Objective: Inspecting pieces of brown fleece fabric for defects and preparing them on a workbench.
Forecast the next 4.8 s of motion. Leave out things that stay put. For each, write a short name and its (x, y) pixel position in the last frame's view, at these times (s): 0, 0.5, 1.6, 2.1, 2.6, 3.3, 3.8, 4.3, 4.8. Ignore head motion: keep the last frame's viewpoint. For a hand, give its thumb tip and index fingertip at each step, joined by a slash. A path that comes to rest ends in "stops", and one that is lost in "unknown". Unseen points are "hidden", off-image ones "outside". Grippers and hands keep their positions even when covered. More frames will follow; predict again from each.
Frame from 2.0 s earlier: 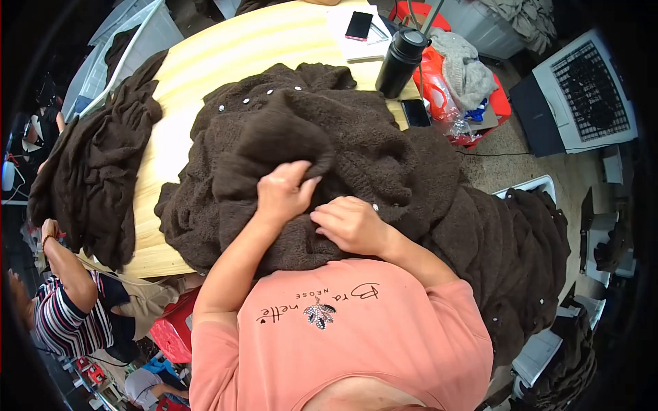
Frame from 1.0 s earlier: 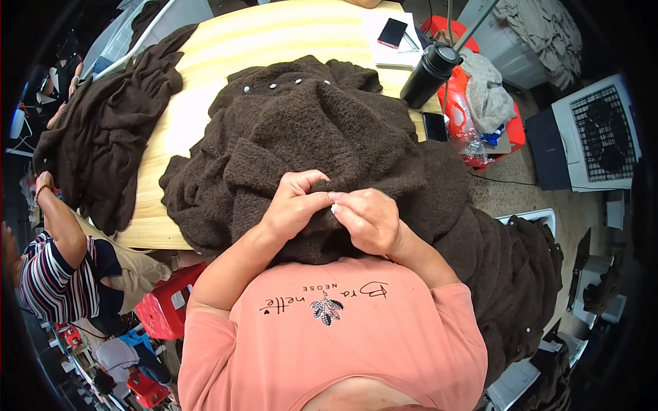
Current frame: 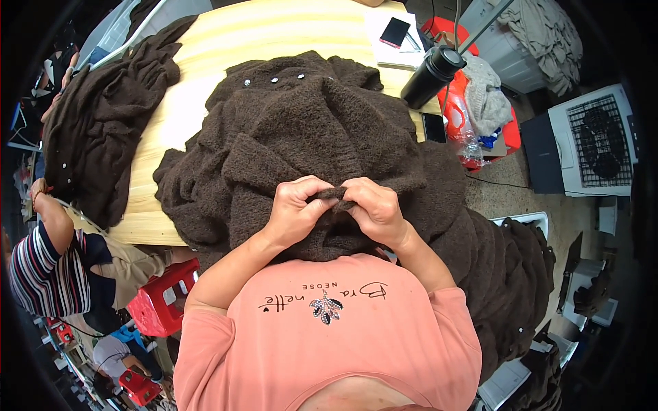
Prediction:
left hand: (333, 201)/(336, 193) (318, 198)/(324, 191) (316, 199)/(323, 188) (303, 190)/(303, 189) (322, 202)/(320, 199) (319, 209)/(318, 202) (330, 218)/(329, 218) (325, 215)/(326, 213) (303, 186)/(306, 185)
right hand: (349, 203)/(348, 200) (340, 192)/(339, 187) (341, 193)/(336, 184) (371, 177)/(368, 165) (343, 197)/(342, 195) (337, 208)/(335, 203) (333, 207)/(336, 205) (335, 213)/(336, 212) (367, 216)/(375, 196)

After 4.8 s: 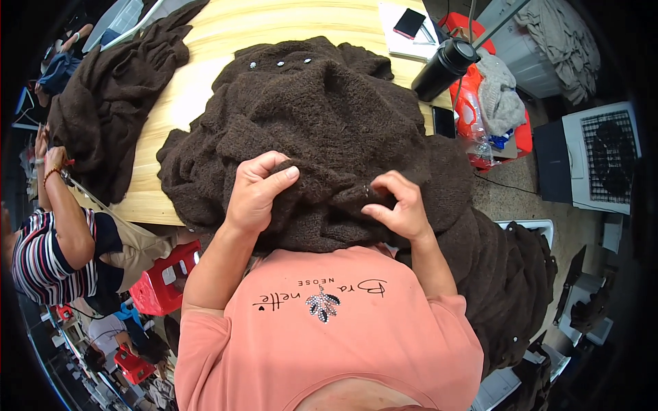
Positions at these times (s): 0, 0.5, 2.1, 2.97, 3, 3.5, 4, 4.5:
brown fleece cardigan with sparkly buttons: (324, 156) (322, 159) (313, 153) (314, 151) (315, 151) (315, 152) (312, 153) (300, 152)
left hand: (298, 172)/(302, 171) (285, 162)/(289, 162) (328, 186)/(329, 186) (321, 197)/(323, 191) (321, 197)/(322, 191) (313, 197)/(316, 194) (312, 204)/(317, 202) (321, 193)/(324, 191)
right hand: (365, 207)/(375, 187) (382, 206)/(381, 195) (344, 190)/(342, 186) (330, 204)/(331, 192) (329, 204)/(330, 192) (333, 196)/(335, 191) (340, 203)/(334, 196) (347, 200)/(333, 184)

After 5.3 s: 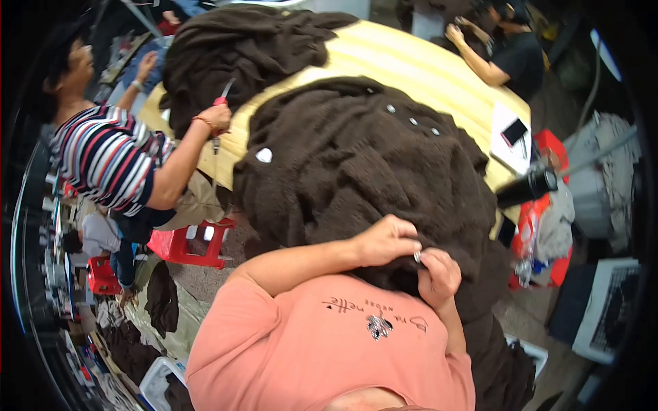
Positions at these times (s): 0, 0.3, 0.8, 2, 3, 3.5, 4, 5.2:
brown fleece cardigan with sparkly buttons: (386, 197) (411, 211) (412, 211) (411, 206) (415, 206) (436, 213) (418, 177) (405, 199)
left hand: (416, 249)/(413, 251) (414, 247)/(413, 248) (411, 248)/(416, 248) (401, 236)/(409, 236) (405, 251)/(424, 229) (387, 132)/(390, 78) unknown
right hand: (423, 262)/(422, 254) (421, 264)/(423, 254) (421, 266)/(424, 258) (416, 245)/(417, 238) (425, 250)/(429, 241) (438, 259)/(447, 258) (471, 314)/(483, 314) (447, 249)/(448, 247)

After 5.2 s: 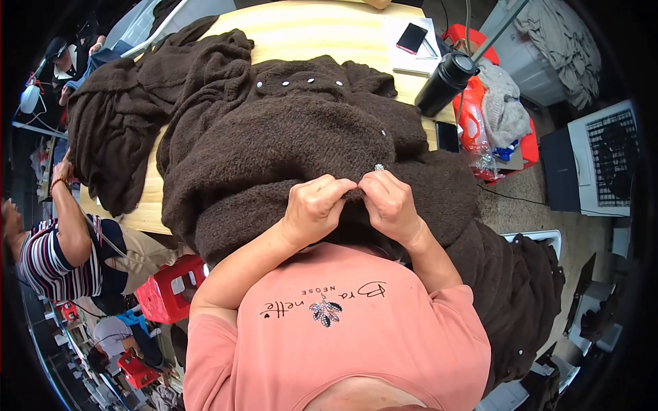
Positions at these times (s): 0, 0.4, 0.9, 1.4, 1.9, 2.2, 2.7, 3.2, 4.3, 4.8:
left hand: (342, 195)/(352, 185) (342, 202)/(345, 194) (347, 204)/(351, 197) (325, 159)/(327, 161) (328, 167)/(330, 160) (354, 185)/(352, 185) (355, 199)/(356, 202) (342, 197)/(345, 191) (319, 191)/(325, 183) (335, 203)/(335, 196)
right hand: (367, 190)/(365, 188) (363, 201)/(362, 198) (355, 199)/(361, 197) (371, 201)/(381, 172) (417, 196)/(419, 185) (371, 232)/(359, 221) (362, 221)/(359, 217) (355, 201)/(355, 195) (396, 173)/(390, 156) (352, 195)/(354, 193)

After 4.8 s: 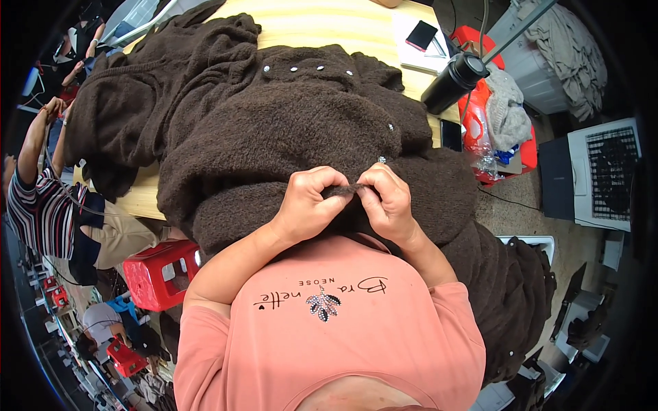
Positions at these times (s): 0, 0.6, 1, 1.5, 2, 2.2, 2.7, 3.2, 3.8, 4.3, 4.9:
brown fleece cardigan with sparkly buttons: (293, 156) (293, 158) (297, 156) (303, 157) (303, 158) (305, 158) (302, 169) (294, 163) (293, 162) (307, 155) (400, 210)
left hand: (342, 194)/(343, 187) (341, 198)/(340, 195) (345, 174)/(345, 176) (331, 160)/(334, 158) (318, 166)/(320, 167) (312, 170)/(313, 169) (354, 216)/(355, 216) (342, 203)/(347, 195) (326, 201)/(339, 190) (357, 194)/(358, 181) (399, 252)/(436, 249)
right hand: (360, 187)/(363, 185) (355, 196)/(354, 194) (389, 183)/(399, 168) (398, 201)/(398, 192) (377, 215)/(380, 196) (398, 218)/(404, 206) (361, 234)/(362, 231) (354, 213)/(354, 205) (349, 205)/(348, 195) (360, 222)/(358, 209) (393, 236)/(402, 206)

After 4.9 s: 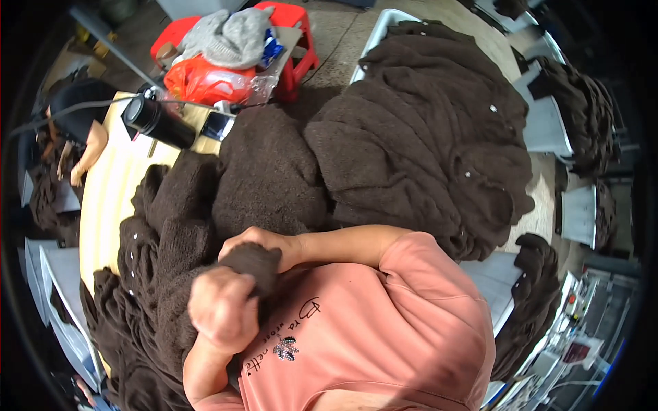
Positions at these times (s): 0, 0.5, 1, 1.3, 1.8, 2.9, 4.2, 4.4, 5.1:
brown fleece cardigan with sparkly buttons: (206, 288) (187, 308) (58, 176) (512, 80) (469, 144) (444, 119) (446, 111) (432, 116) (409, 159)
left hand: (245, 295)/(237, 276) (91, 281)/(72, 254) unknown
right hand: (242, 282)/(218, 264) (291, 264)/(286, 247) (399, 224)/(394, 214) (448, 215)/(446, 206) (482, 188)/(506, 163) (480, 161)/(488, 150) (480, 158)/(482, 143) (478, 154)/(483, 142) (331, 219)/(318, 210)

